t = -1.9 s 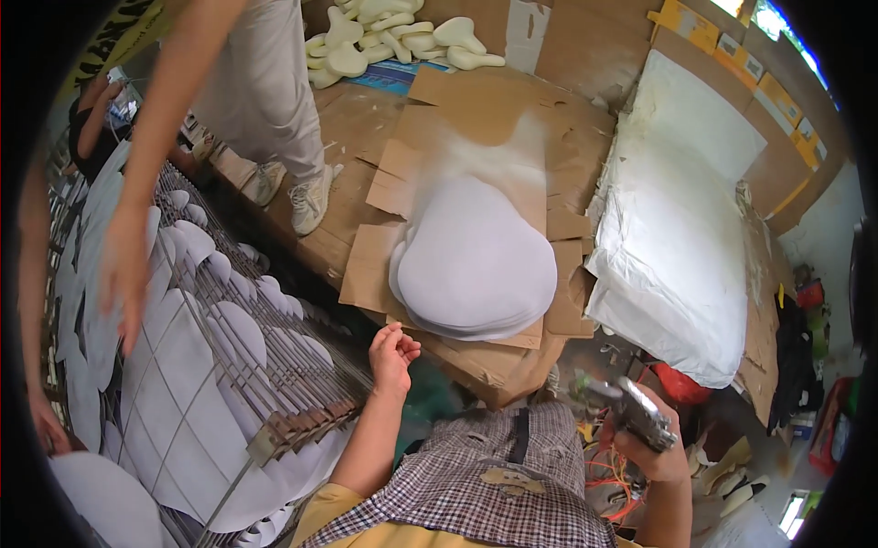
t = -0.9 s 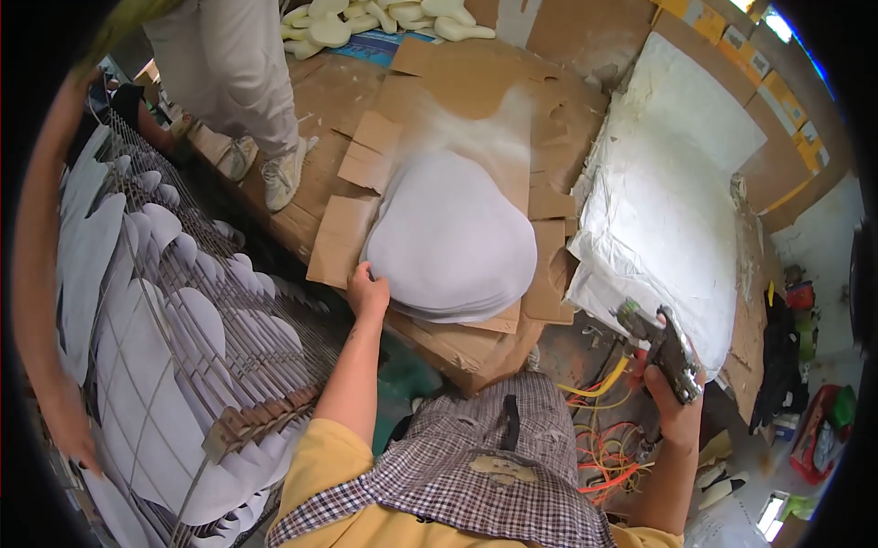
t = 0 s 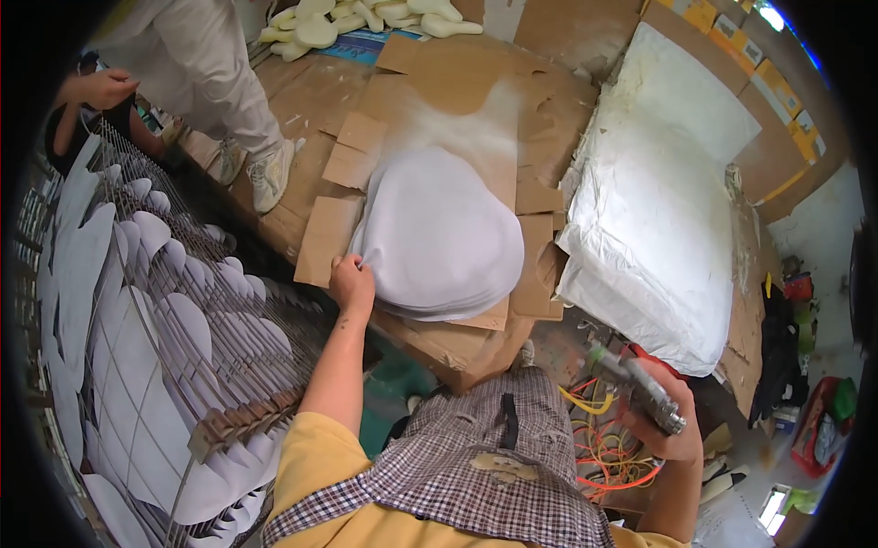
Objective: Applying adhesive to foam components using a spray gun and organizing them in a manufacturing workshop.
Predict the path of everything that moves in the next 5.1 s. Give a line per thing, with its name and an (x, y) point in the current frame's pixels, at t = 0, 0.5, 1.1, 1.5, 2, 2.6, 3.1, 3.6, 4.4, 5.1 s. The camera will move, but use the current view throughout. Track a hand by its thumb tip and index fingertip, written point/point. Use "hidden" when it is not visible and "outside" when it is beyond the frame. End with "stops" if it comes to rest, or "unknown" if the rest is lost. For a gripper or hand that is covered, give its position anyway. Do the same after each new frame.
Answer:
metal spray gun: (648, 393) (650, 420) (652, 409) (643, 426) (620, 424) (658, 376) (619, 375) (640, 375) (653, 389) (645, 390)
gray and brown saddle cover: (442, 232) (439, 230) (377, 182) (253, 189) (129, 453) stops
gray and brown saddle cover: hidden hidden (438, 236) (438, 236) (438, 236) (438, 236) (438, 236) (438, 236) (444, 230) (382, 210)
left hand: (362, 267)/(358, 264) (368, 258)/(358, 256) (327, 174)/(314, 156) (173, 170)/(162, 155) (215, 253)/(201, 237) (303, 289)/(286, 274) (339, 295)/(329, 283) (371, 290)/(361, 275) (375, 275)/(366, 266) (356, 178)/(335, 154)
right hand: (622, 422)/(622, 370) (625, 442)/(634, 390) (630, 429)/(644, 379) (614, 449)/(630, 393) (594, 456)/(599, 397) (634, 393)/(646, 351) (589, 406)/(593, 350) (619, 396)/(622, 345) (633, 413)/(641, 359) (627, 410)/(632, 363)

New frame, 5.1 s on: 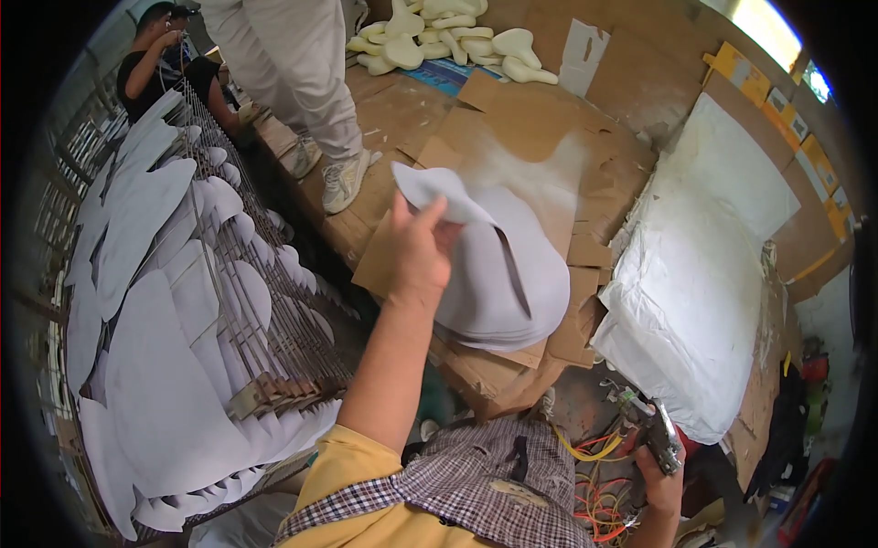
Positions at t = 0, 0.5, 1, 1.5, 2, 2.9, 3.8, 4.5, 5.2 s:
metal spray gun: (657, 433) (688, 437) (648, 413) (667, 441) (661, 427) (660, 426) (669, 448) (669, 452) (654, 407)
gray and brown saddle cover: (473, 233) (343, 185) (338, 191) (88, 447) (88, 447) (88, 447) (88, 447) hidden hidden
gray and brown saddle cover: hidden (498, 266) (498, 266) (498, 266) (498, 266) (495, 262) (496, 263) (363, 252) (166, 366)
left hand: (443, 200)/(425, 174) (271, 156)/(248, 141) (256, 165)/(222, 145) (270, 201)/(238, 190) (407, 291)/(404, 282) (427, 291)/(416, 280) (442, 301)/(432, 281) (293, 207)/(277, 181) (280, 244)/(272, 218)
right hand: (639, 448)/(649, 409) (664, 448)/(679, 406) (624, 434)/(635, 385) (643, 456)/(658, 414) (638, 448)/(647, 403) (632, 448)/(648, 398) (642, 469)/(663, 422) (639, 472)/(661, 422) (624, 427)/(640, 377)

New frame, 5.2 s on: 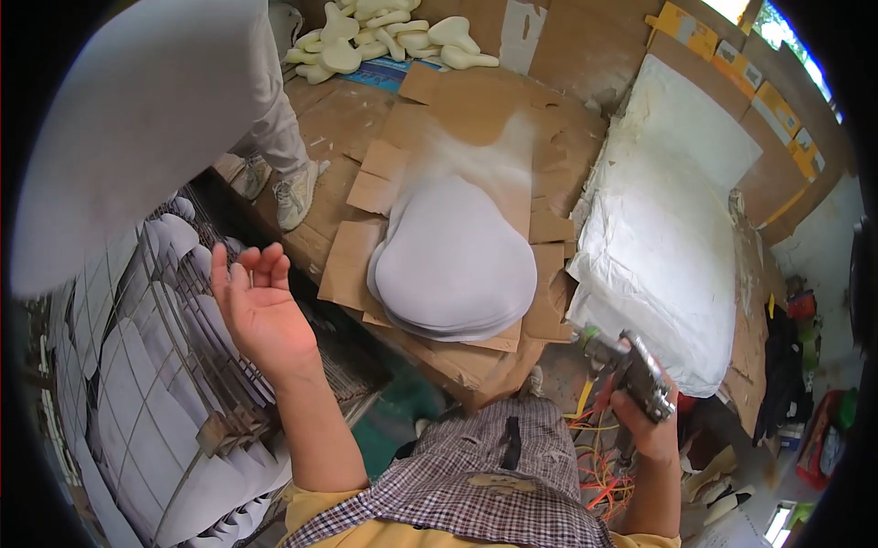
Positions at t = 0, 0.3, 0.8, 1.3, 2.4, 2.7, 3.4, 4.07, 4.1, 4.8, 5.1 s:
metal spray gun: (641, 375) (671, 387) (643, 391) (662, 380) (667, 401) (650, 395) (645, 419) (616, 374) (620, 369) (648, 401) (646, 400)
gray and brown saddle cover: (454, 256) (454, 256) (454, 256) (454, 256) (458, 252) (463, 252) (294, 217) (153, 295) (147, 300) (64, 377) (64, 377)
left hand: (233, 271)/(224, 245) (283, 276)/(275, 258) (338, 290)/(329, 277) (377, 302)/(370, 293) (393, 291)/(381, 287) (410, 294)/(397, 276) (225, 209)/(220, 184) (271, 280)/(257, 258) (274, 283)/(259, 261) (368, 291)/(361, 280) (390, 302)/(377, 288)
right hand: (613, 401)/(621, 347) (644, 406)/(656, 362) (614, 418)/(623, 365) (632, 404)/(642, 350) (642, 425)/(653, 376) (627, 425)/(635, 373) (617, 442)/(630, 386) (590, 406)/(599, 350) (592, 393)/(604, 339) (624, 427)/(630, 374) (628, 423)/(632, 374)

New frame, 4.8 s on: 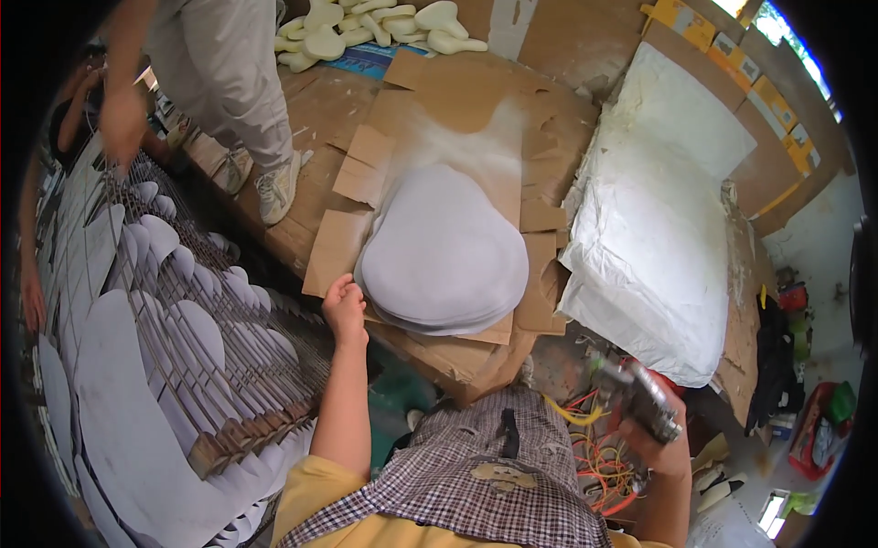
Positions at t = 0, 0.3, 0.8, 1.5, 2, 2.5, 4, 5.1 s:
metal spray gun: (646, 400) (644, 399) (643, 401) (638, 419) (659, 401) (675, 411) (625, 403) (671, 408)
gray and brown saddle cover: (443, 248) (443, 248) (447, 246) (447, 245) (427, 240) (180, 105) (80, 277) (80, 277)
left hand: (356, 286)/(349, 275) (379, 297)/(365, 282) (378, 292)/(371, 287) (396, 291)/(379, 280) (362, 211)/(338, 180) (182, 195)/(160, 173) (343, 297)/(334, 288) (373, 287)/(373, 287)
right hand: (622, 426)/(628, 373) (626, 421)/(630, 373) (617, 427)/(624, 374) (614, 445)/(620, 394) (634, 423)/(641, 376) (648, 427)/(663, 377) (601, 436)/(603, 379) (643, 428)/(654, 380)

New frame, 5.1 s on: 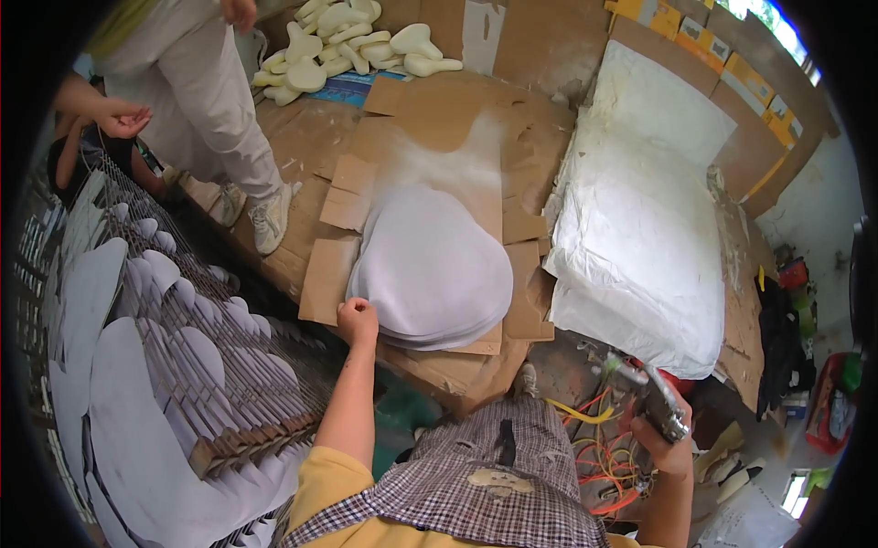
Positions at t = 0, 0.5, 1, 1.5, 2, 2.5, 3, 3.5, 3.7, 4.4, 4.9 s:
metal spray gun: (660, 401) (638, 434) (633, 435) (630, 448) (628, 401) (623, 445) (623, 422) (654, 348) (647, 355) (639, 392) (641, 402)
gray and brown saddle cover: (432, 264) (430, 265) (300, 243) (97, 151) hidden hidden hidden hidden hidden hidden hidden
gray and brown saddle cover: hidden hidden (430, 267) (430, 267) (430, 267) (430, 267) (430, 267) (430, 267) (426, 264) (434, 260) (379, 235)
left hand: (365, 307)/(365, 307) (384, 300)/(371, 289) (228, 211)/(207, 183) (214, 299)/(223, 283) (260, 376)/(279, 357) (314, 392)/(313, 367) (323, 379)/(317, 360) (368, 321)/(354, 314) (369, 322)/(359, 313) (384, 301)/(376, 292) (276, 201)/(265, 182)
right hand: (632, 425)/(639, 375) (616, 456)/(627, 405) (606, 464)/(610, 412) (607, 472)/(614, 419) (598, 420)/(612, 372) (589, 467)/(615, 405) (593, 443)/(602, 386) (630, 380)/(629, 334) (637, 383)/(629, 344) (616, 416)/(622, 367) (618, 429)/(626, 380)

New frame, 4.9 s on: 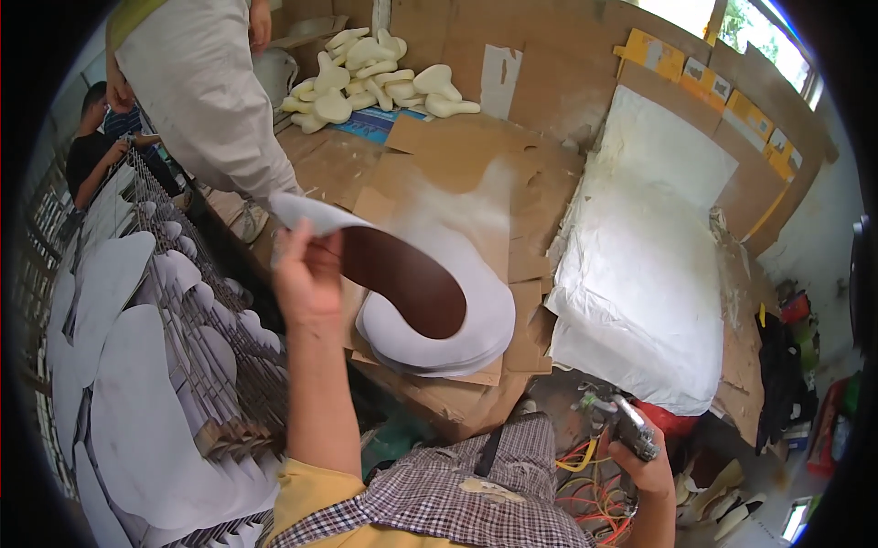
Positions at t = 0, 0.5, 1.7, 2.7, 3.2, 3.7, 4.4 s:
metal spray gun: (630, 426) (640, 440) (628, 406) (623, 431) (633, 440) (614, 444) (588, 413)
gray and brown saddle cover: (391, 263) (248, 248) (111, 216) stops
gray and brown saddle cover: hidden (434, 300) (434, 300) (437, 297) (439, 292) (284, 278) (295, 298)
left hand: (302, 223)/(293, 205) (153, 215)/(145, 201) (371, 341)/(363, 330) (376, 331)/(377, 327) (394, 318)/(384, 298) (220, 225)/(211, 210) (207, 263)/(193, 245)
right hand: (606, 451)/(615, 405) (617, 463)/(622, 419) (603, 428)/(614, 380) (597, 456)/(605, 411) (609, 459)/(618, 421) (594, 469)/(600, 421) (564, 439)/(567, 392)

